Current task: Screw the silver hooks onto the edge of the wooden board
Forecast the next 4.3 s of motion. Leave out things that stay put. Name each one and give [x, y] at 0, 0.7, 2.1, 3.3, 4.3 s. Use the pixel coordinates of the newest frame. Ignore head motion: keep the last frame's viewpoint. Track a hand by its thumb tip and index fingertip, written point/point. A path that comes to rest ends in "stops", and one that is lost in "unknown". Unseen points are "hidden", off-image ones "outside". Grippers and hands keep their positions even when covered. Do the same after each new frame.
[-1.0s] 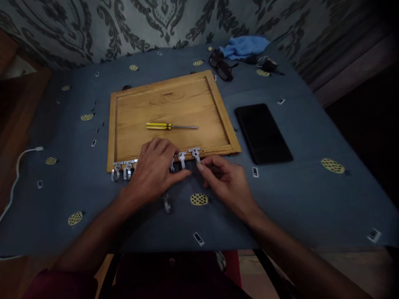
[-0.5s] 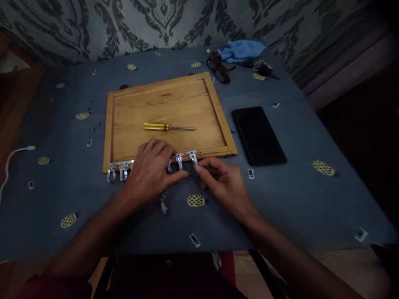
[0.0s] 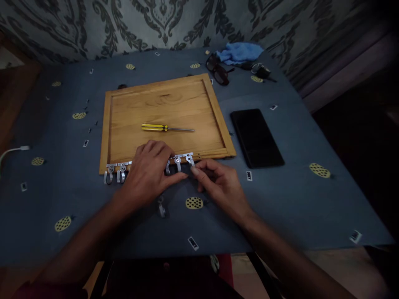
left hand: [184, 173]/[174, 159] [185, 172]/[174, 159] [189, 170]/[184, 159] stops

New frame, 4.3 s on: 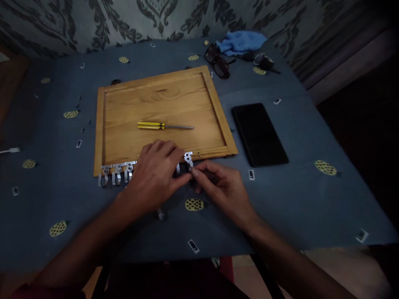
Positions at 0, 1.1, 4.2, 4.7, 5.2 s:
right hand: [190, 170]/[189, 179] [199, 162]/[202, 171] unknown

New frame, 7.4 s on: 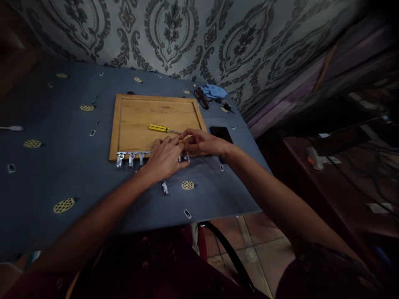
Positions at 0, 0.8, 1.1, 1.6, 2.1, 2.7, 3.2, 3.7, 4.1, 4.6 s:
right hand: [181, 151]/[180, 140] [181, 151]/[180, 140] [182, 152]/[180, 141] [182, 152]/[180, 141] [192, 148]/[190, 147] [190, 162]/[180, 158] [192, 161]/[179, 156] [192, 160]/[179, 156] [194, 161]/[179, 157] [175, 132]/[170, 124]

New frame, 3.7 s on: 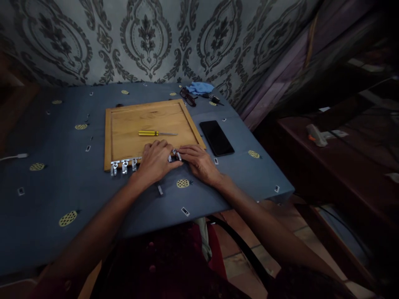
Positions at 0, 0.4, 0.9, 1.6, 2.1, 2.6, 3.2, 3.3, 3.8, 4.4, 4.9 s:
yellow-handled screwdriver: [156, 134] [156, 134] [156, 134] [192, 115] [193, 131] [190, 132] [190, 132] [189, 132] [186, 133] [175, 131] [180, 132]
right hand: [185, 159]/[172, 157] [187, 159]/[171, 158] [163, 135]/[158, 129] [185, 113]/[188, 110] [191, 127]/[194, 129] [187, 130]/[191, 132] [186, 131]/[191, 133] [186, 131]/[191, 133] [177, 132]/[190, 132] [163, 134]/[175, 129] [170, 135]/[176, 131]

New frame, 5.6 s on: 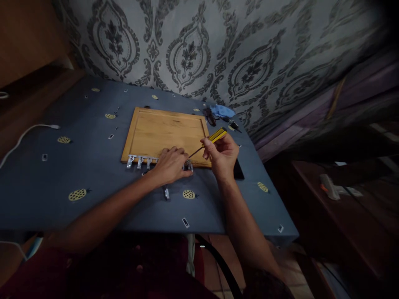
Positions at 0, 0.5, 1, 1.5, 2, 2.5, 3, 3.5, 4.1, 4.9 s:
right hand: [202, 140]/[210, 143] [198, 143]/[206, 144] [198, 143]/[201, 141] [201, 142]/[201, 141] [202, 142]/[212, 145] [200, 143]/[204, 140] [203, 142]/[206, 143] [199, 146]/[207, 145] [202, 142]/[206, 138] [198, 147]/[206, 143]

